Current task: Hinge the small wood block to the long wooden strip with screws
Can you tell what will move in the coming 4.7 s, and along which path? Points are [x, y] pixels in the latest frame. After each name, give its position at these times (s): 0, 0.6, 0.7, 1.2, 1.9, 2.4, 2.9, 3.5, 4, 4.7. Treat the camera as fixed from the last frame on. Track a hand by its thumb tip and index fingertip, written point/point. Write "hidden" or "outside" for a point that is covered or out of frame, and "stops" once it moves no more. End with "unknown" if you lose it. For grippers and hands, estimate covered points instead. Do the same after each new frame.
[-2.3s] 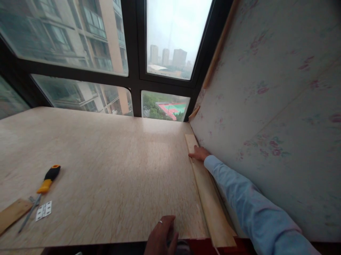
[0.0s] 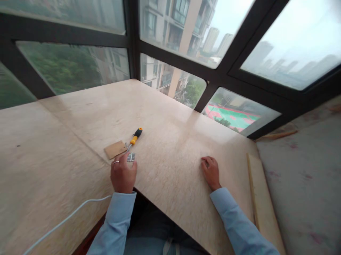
long wooden strip: [262, 197] [262, 197] [262, 197] [262, 197] [262, 197] [262, 197] [262, 197] [262, 197] [262, 197] [257, 210]
small metal hinge: [131, 157] [131, 157] [131, 157] [131, 157] [131, 157] [129, 157] [131, 158] [148, 162] [168, 167] [209, 188]
left hand: [132, 160]/[127, 153] [136, 161]/[136, 161] [135, 160]/[135, 159] [138, 161]/[130, 155] [134, 162]/[132, 155] [131, 161]/[129, 153] [130, 161]/[131, 152] [135, 161]/[137, 160] [174, 166]/[168, 160] [209, 184]/[201, 174]
right hand: [202, 160]/[199, 159] [203, 159]/[200, 159] [204, 159]/[200, 159] [204, 161]/[201, 160] [203, 162]/[201, 161] [203, 162]/[201, 161] [203, 162]/[201, 161] [203, 162]/[201, 160] [209, 164]/[204, 162] [245, 208]/[261, 203]

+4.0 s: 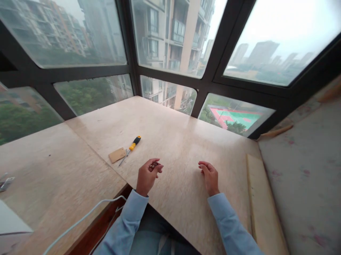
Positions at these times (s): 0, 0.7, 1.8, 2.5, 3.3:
long wooden strip: [262, 202] [262, 216] [245, 213] [236, 204] [231, 204]
small metal hinge: [155, 165] [196, 186] [228, 197] [228, 193] [224, 191]
left hand: [162, 165]/[159, 161] [196, 182]/[192, 174] [229, 195]/[225, 188] [228, 194]/[222, 184] [227, 194]/[220, 186]
right hand: [201, 164]/[198, 163] [246, 212]/[266, 208] [229, 225]/[263, 225] [223, 223]/[252, 221] [219, 220]/[245, 216]

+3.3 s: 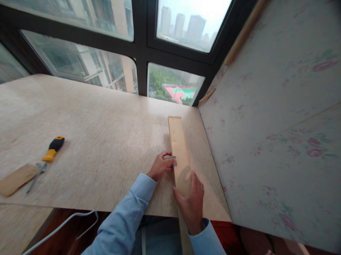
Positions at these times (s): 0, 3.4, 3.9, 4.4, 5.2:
long wooden strip: [182, 166] [180, 179] stops
small silver screw: hidden hidden hidden [138, 137] [174, 160]
right hand: [175, 185]/[192, 170] [56, 150]/[59, 149] [50, 143]/[49, 141] [142, 134]/[138, 133] [178, 159]/[173, 156]

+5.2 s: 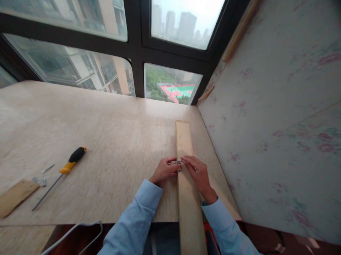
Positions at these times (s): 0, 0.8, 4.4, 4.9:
yellow and black screwdriver: [66, 169] [66, 169] [171, 145] [200, 154]
right hand: [185, 161]/[179, 159] [182, 163]/[176, 162] [170, 147]/[172, 138] [198, 157]/[203, 145]

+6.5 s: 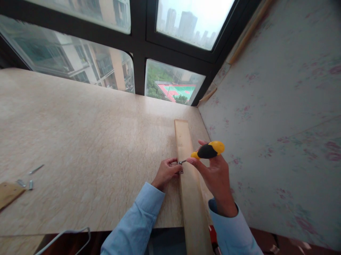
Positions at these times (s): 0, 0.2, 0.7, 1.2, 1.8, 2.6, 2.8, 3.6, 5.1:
yellow and black screwdriver: [196, 156] [200, 156] [203, 155] [199, 161] [195, 160] [195, 158] [198, 158] [195, 161] [198, 162]
right hand: [190, 158]/[198, 144] [197, 155]/[197, 142] [199, 155]/[206, 138] [193, 162]/[201, 140] [190, 161]/[191, 152] [194, 160]/[201, 151] [192, 157]/[207, 143] [196, 165]/[214, 141] [195, 167]/[216, 138]

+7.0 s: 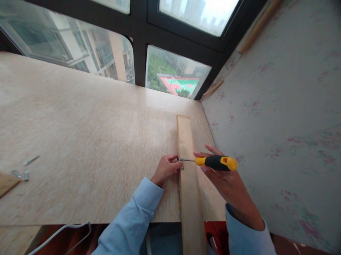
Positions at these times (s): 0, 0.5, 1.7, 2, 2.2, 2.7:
yellow and black screwdriver: [200, 161] [200, 160] [199, 158] [210, 155] [220, 155] [211, 166]
right hand: [202, 166]/[196, 156] [202, 166]/[197, 151] [198, 162]/[197, 146] [206, 155]/[224, 142] [219, 153]/[232, 142] [207, 159]/[208, 157]

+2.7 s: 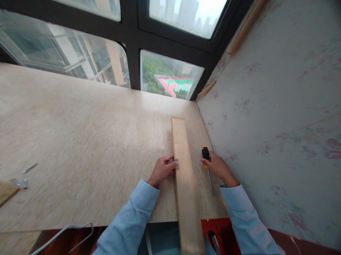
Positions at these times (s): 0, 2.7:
yellow and black screwdriver: [207, 165] [196, 172]
right hand: [203, 158]/[204, 157] [94, 176]/[94, 178]

